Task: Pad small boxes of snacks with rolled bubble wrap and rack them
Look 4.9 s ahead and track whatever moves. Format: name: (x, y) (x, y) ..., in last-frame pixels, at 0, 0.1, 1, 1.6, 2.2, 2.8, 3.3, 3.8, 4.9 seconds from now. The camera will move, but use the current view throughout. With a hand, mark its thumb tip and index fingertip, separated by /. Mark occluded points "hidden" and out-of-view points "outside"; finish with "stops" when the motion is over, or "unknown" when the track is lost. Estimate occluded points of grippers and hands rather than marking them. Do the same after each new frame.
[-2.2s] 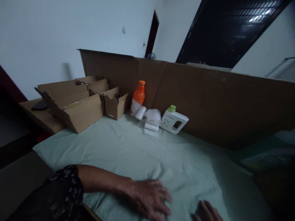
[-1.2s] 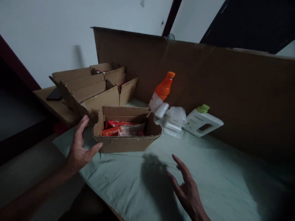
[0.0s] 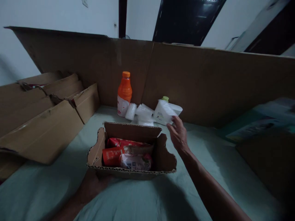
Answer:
small cardboard box of red and white snack packets: (131, 153) (131, 154) (134, 158) (139, 175) (130, 170) (122, 166) (136, 155) (154, 152) (155, 139)
strip of bubble wrap: (167, 111) (176, 120) (190, 159) stops
strip of bubble wrap: hidden hidden hidden hidden (157, 105) (176, 150) (202, 175) (211, 190) (212, 213)
left hand: (111, 172)/(109, 165) (110, 173)/(108, 166) (111, 180)/(109, 172) unknown
right hand: (166, 125)/(168, 115) (175, 135)/(178, 126) (166, 193)/(161, 181) (174, 159)/(167, 154) (164, 117)/(166, 106) (188, 159)/(188, 153) (239, 186)/(228, 185) (178, 177)/(174, 157) outside

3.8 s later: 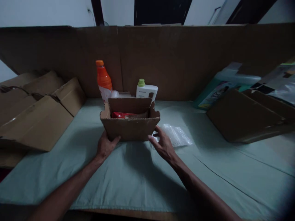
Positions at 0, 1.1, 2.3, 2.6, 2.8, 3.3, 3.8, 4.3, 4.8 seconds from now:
small cardboard box of red and white snack packets: (130, 122) (131, 112) stops
strip of bubble wrap: (180, 132) (180, 132) (180, 132) (165, 131) (176, 125) stops
strip of bubble wrap: (171, 138) (162, 145) (118, 179) (117, 181) (117, 177) (121, 170) (121, 187) (123, 169) (122, 165)
right hand: (149, 135)/(149, 124) (168, 159)/(160, 156) (142, 168)/(135, 160) (157, 141)/(155, 142) (169, 131)/(167, 128) (123, 217)/(113, 205) outside (131, 168)/(129, 165) (134, 189)/(129, 184)

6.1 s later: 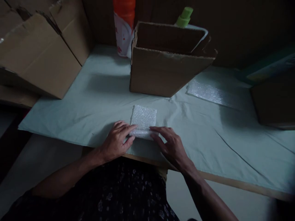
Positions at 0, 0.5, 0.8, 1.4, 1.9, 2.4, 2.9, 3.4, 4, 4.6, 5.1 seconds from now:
small cardboard box of red and white snack packets: (166, 63) (166, 63) (166, 63) (166, 63) (167, 61) (168, 63) (170, 60) (167, 63) (178, 87) (266, 138) outside
strip of bubble wrap: (143, 123) (143, 120) (144, 119) (150, 126) (219, 66) (155, 62) (160, 75) (159, 82) (157, 90) (157, 90) hidden
left hand: (133, 134)/(140, 126) (135, 127)/(139, 119) (128, 128)/(125, 115) (147, 124)/(146, 116) (141, 68)/(148, 59) (138, 79)/(146, 73) (138, 79)/(146, 73) (138, 84)/(131, 61) (148, 103)/(143, 91) (209, 132)/(207, 117) outside
right hand: (153, 134)/(148, 128) (149, 130)/(145, 124) (151, 123)/(147, 118) (156, 126)/(152, 122) (235, 55)/(230, 53) (163, 53)/(153, 56) (141, 71)/(139, 74) unknown

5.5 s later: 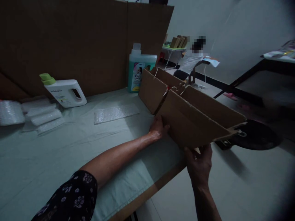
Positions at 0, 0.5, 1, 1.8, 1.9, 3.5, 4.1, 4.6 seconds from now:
small cardboard box of red and white snack packets: (196, 118) (193, 120) (156, 125) stops
strip of bubble wrap: (116, 113) (116, 113) (116, 113) (58, 120) (54, 122) (71, 123) (78, 116) (75, 129)
left hand: (168, 126)/(162, 117) (164, 156)/(167, 145) (79, 170)/(81, 156) (17, 172)/(23, 163) (20, 171)/(24, 163) unknown
right hand: (185, 146)/(204, 137) (181, 153)/(190, 142) (113, 156)/(110, 148) (33, 136)/(36, 129) (23, 137)/(28, 130) (68, 120)/(70, 118) (77, 116)/(77, 114) unknown

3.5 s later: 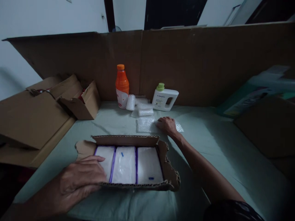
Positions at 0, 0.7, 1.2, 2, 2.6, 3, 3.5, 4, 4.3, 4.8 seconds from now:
small cardboard box of white and purple packs: (129, 165) (144, 149) (143, 146) (147, 145) (156, 136) stops
strip of bubble wrap: (157, 126) (164, 123) (169, 136) (185, 176) (174, 153) (152, 169) (148, 167) (148, 168) (153, 166) (148, 167)
left hand: (101, 178)/(112, 183) (115, 158)/(130, 161) (117, 171)/(128, 161) (127, 153)/(121, 142) (140, 162)/(137, 148) (126, 161)/(120, 144) (140, 184)/(139, 162) (123, 166)/(122, 158) (148, 189)/(149, 168) (127, 171)/(128, 158)
right hand: (158, 124)/(157, 122) (167, 124)/(166, 121) unknown

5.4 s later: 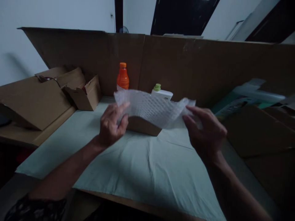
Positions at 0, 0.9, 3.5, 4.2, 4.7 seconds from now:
small cardboard box of white and purple packs: (145, 125) (145, 125) (235, 136) (234, 132) (234, 132)
strip of bubble wrap: (154, 109) (147, 107) hidden hidden hidden
right hand: (181, 116)/(180, 108) (166, 105)/(162, 106) (231, 160)/(240, 154) (219, 166)/(216, 161) (160, 157)/(157, 147)

